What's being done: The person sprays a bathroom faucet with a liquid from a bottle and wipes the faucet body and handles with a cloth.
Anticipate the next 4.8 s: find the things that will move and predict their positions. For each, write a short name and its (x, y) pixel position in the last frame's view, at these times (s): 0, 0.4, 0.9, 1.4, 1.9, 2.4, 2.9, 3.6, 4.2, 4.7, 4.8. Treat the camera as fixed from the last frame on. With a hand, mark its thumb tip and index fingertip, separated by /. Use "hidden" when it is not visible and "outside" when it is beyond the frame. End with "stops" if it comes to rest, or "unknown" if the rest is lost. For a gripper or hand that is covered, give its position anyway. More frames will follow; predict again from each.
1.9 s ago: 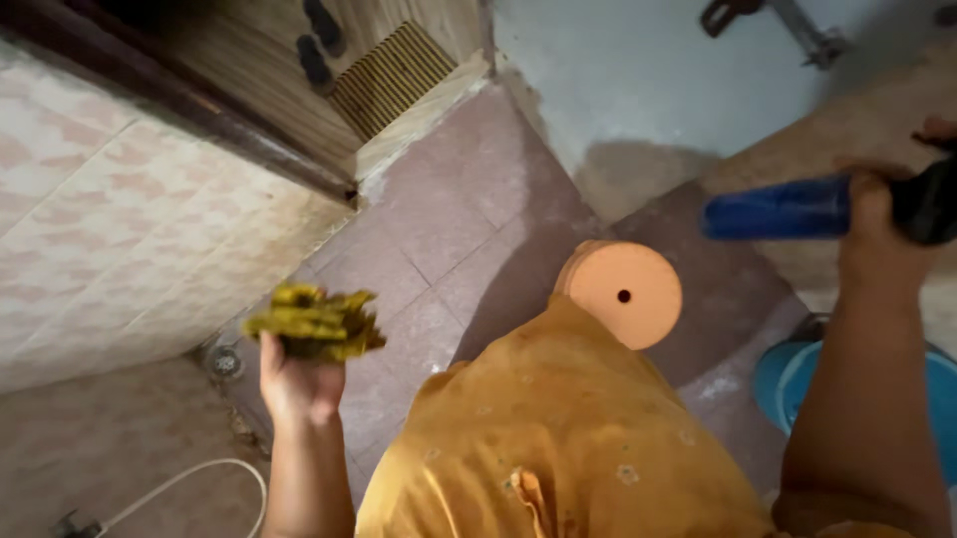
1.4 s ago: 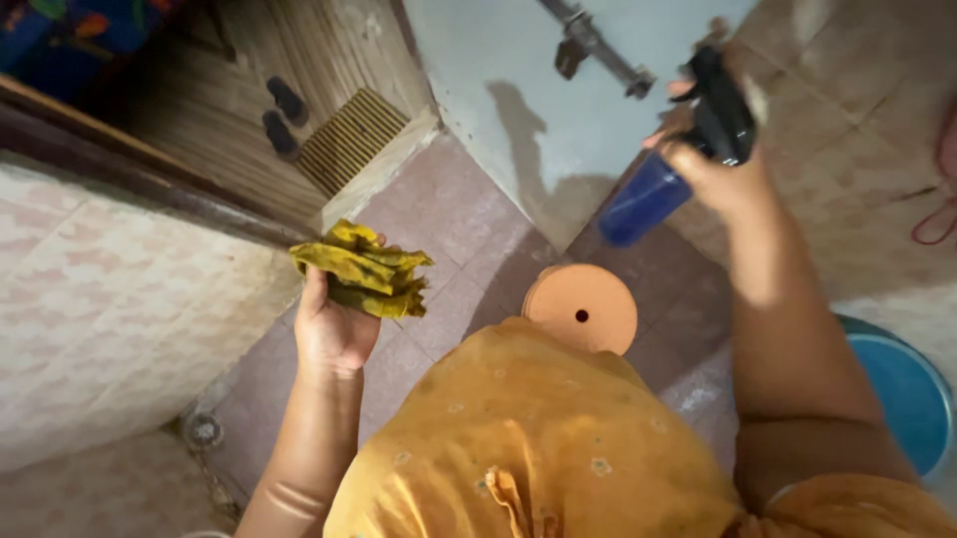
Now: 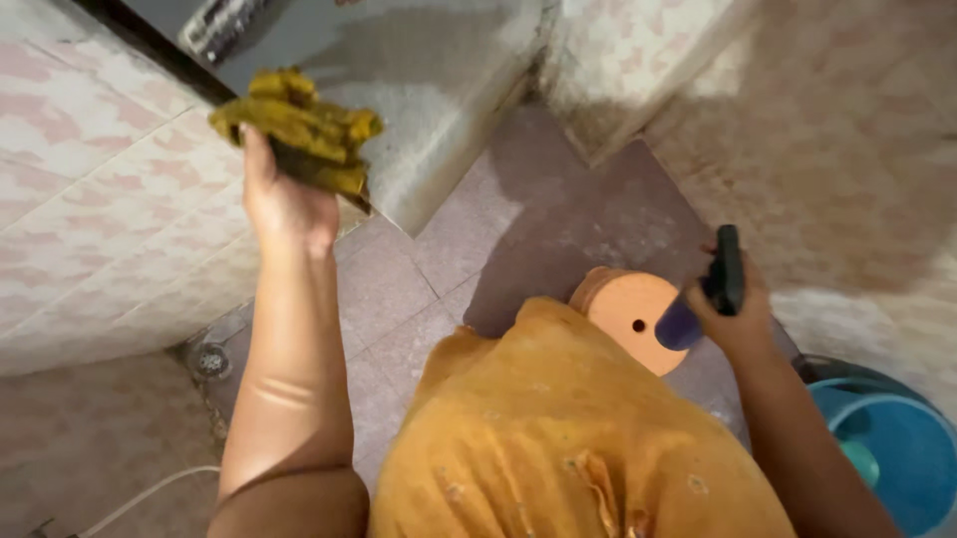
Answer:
yellow-green cloth: (299, 131) (283, 71) (413, 236) (415, 263) (414, 262) (422, 256) (429, 256) (432, 251) stops
blue spray bottle with black nozzle: (700, 302) (653, 237) (610, 169) (600, 138) (620, 142) (631, 147) (640, 168) (653, 171) (656, 179) (656, 159) (656, 152)
grey door: (404, 82) (400, 63) stops
left hand: (245, 131)/(271, 92) (228, 67)/(254, 33) (382, 234)/(398, 220) (395, 267)/(413, 254) (393, 262)/(410, 249) (401, 254)/(419, 243) (407, 255)/(426, 243) (411, 249)/(429, 240) stops
right hand: (689, 285)/(709, 249) (646, 215)/(662, 188) (600, 147)/(611, 126) (594, 108)/(596, 92) (611, 110)/(611, 92) (627, 116)/(632, 102) (637, 140)/(640, 130) (647, 144)/(653, 135) (649, 150)/(655, 142) (644, 129)/(650, 119) (641, 121)/(647, 112)

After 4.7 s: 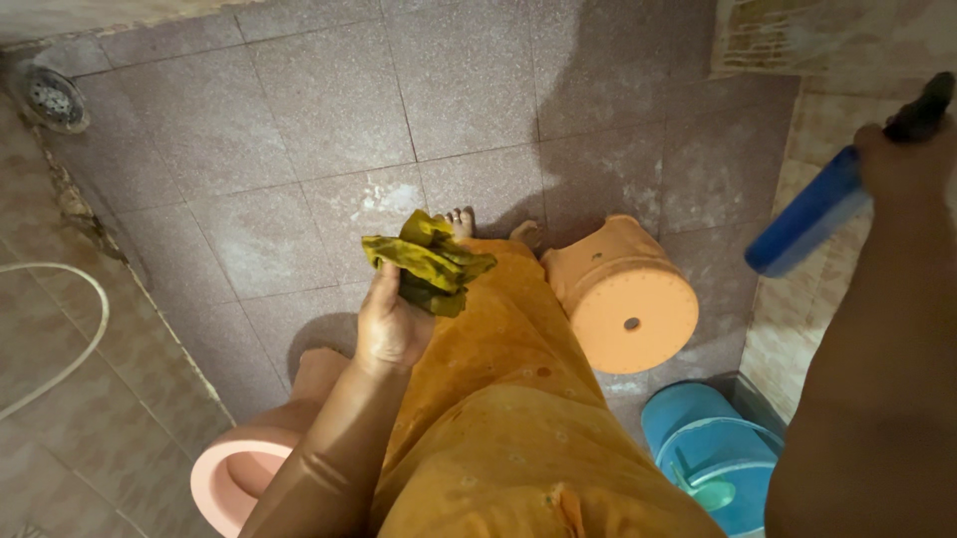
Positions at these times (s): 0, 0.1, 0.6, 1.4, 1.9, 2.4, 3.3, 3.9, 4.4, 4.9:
yellow-green cloth: (426, 262) (426, 259) (425, 259) (420, 259) (416, 261) (418, 261) (459, 248) (653, 202) (816, 119) (782, 141)
blue spray bottle with black nozzle: (837, 190) (849, 183) (872, 165) (922, 112) (919, 112) (900, 147) (849, 204) (850, 206) (848, 209) (857, 206)
left hand: (385, 255)/(430, 220) (386, 257)/(428, 219) (384, 257)/(424, 221) (377, 256)/(419, 218) (373, 255)/(417, 217) (376, 255)/(417, 214) (419, 235)/(460, 206) (632, 155)/(668, 145) (805, 68)/(839, 64) (764, 99)/(797, 88)
right hand: (869, 131)/(893, 120) (878, 116)/(903, 105) (882, 64)/(889, 46) (911, 77)/(926, 60) (910, 76)/(931, 60) (895, 91)/(918, 76) (863, 154)/(891, 150) (860, 158)/(898, 141) (858, 161)/(886, 148) (876, 150)/(922, 123)

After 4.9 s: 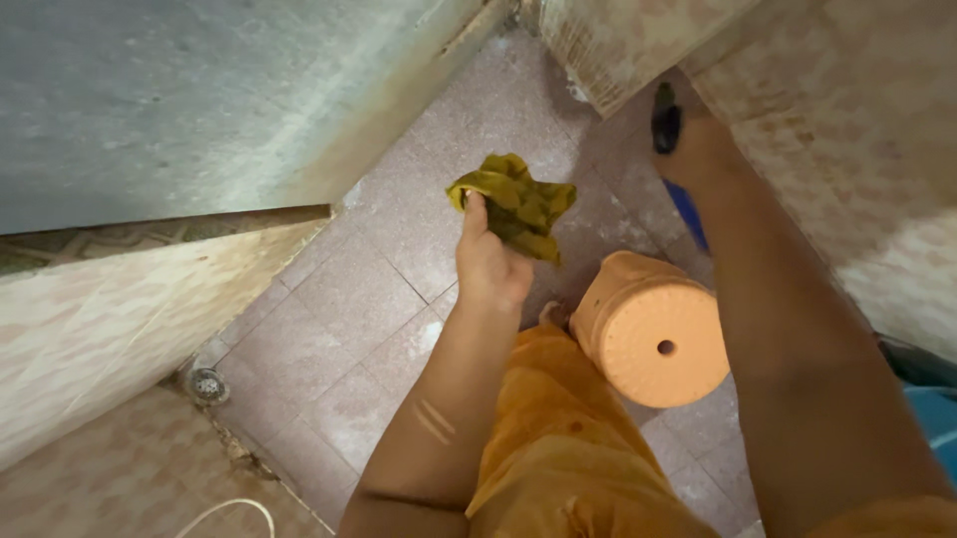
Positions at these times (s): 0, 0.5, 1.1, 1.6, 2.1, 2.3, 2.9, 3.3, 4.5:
yellow-green cloth: (513, 205) (511, 222) (545, 240) (588, 244) (622, 247) (635, 249) (646, 258) (651, 281) (826, 459)
blue spray bottle with black nozzle: (677, 179) (670, 172) (711, 230) (720, 244) (774, 278) (783, 291) (819, 348) (849, 402) outside
left hand: (472, 196)/(499, 172) (469, 210)/(497, 186) (506, 218)/(540, 196) (552, 215)/(585, 195) (595, 215)/(626, 201) (609, 216)/(641, 203) (623, 224)/(655, 215) (631, 244)/(663, 235) (812, 435)/(847, 387)
right hand: (652, 139)/(666, 105) (650, 155)/(667, 116) (710, 203)/(738, 176) (730, 215)/(763, 195) (790, 250)/(828, 237) (804, 262)/(834, 253) (844, 320)/(875, 321) (884, 382)/(914, 389) outside

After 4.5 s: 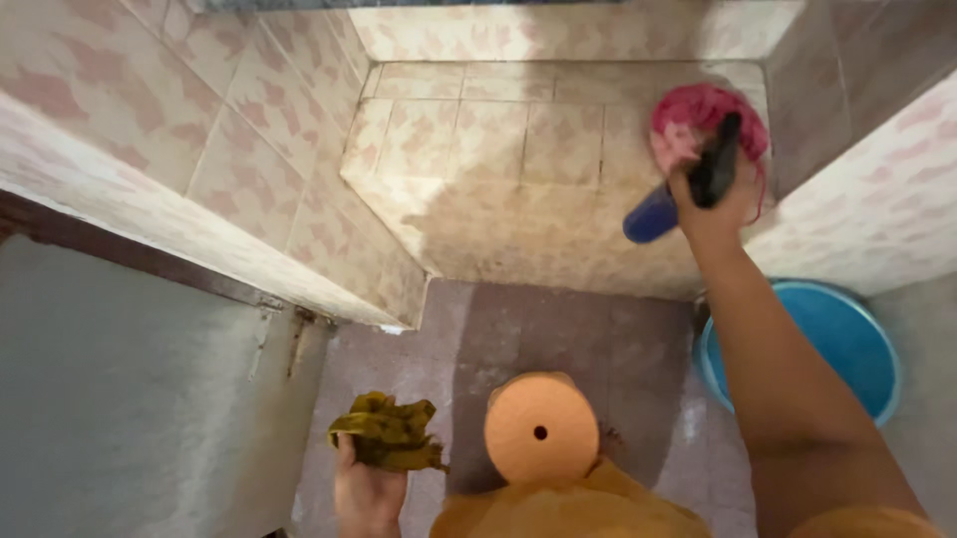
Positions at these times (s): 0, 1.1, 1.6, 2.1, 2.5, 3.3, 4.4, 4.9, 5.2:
yellow-green cloth: (387, 433) (502, 356) (659, 391) outside outside outside outside outside outside
blue spray bottle with black nozzle: (680, 191) (642, 113) (642, 113) (642, 113) (642, 113) hidden hidden hidden hidden
left hand: (338, 431)/(367, 400) (466, 352)/(482, 326) (639, 369)/(659, 358) outside outside outside outside outside outside
right hand: (677, 171)/(708, 144) (683, 241)/(678, 221) (664, 403)/(688, 366) outside outside outside outside outside outside

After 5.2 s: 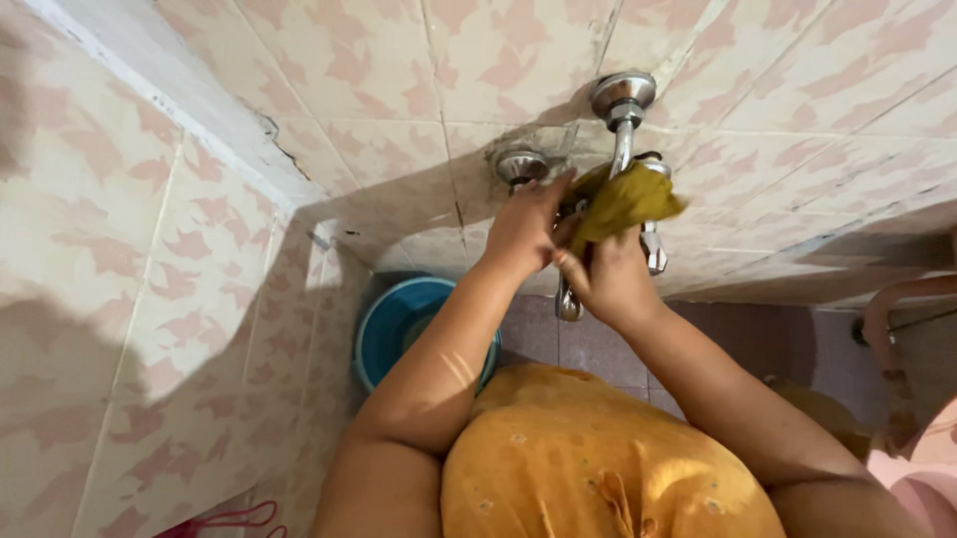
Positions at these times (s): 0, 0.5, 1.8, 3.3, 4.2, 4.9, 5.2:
yellow-green cloth: (621, 202) (604, 193) (593, 174) (584, 184) (590, 174) (583, 180) (586, 192)
left hand: (576, 218)/(565, 163) (563, 221)/(569, 188) (569, 227)/(567, 201) (576, 220)/(572, 197) (566, 223)/(566, 204) stops
right hand: (562, 257)/(580, 222) (600, 203)/(608, 191) (632, 145)/(603, 156) (615, 151)/(593, 157) (629, 122)/(598, 136) (622, 127)/(600, 153) (612, 166)/(597, 161)

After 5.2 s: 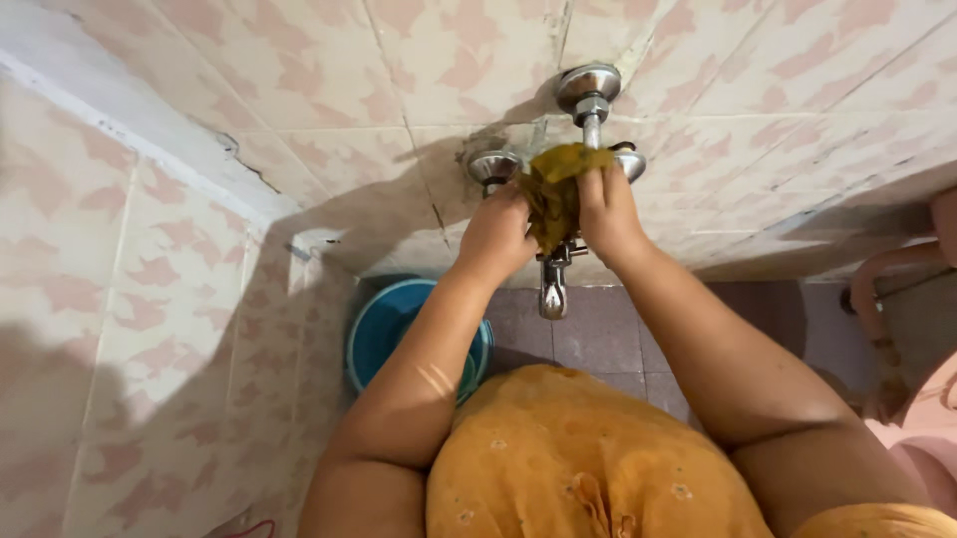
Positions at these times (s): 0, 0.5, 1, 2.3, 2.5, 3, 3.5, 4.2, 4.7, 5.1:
right hand: (583, 161)/(569, 156) (594, 120)/(571, 140) (570, 192)/(569, 175) (600, 115)/(595, 134) (579, 171)/(567, 160) (598, 118)/(573, 133) (569, 197)/(566, 173) (571, 173)/(559, 165) (586, 146)/(574, 153) (561, 190)/(543, 181)

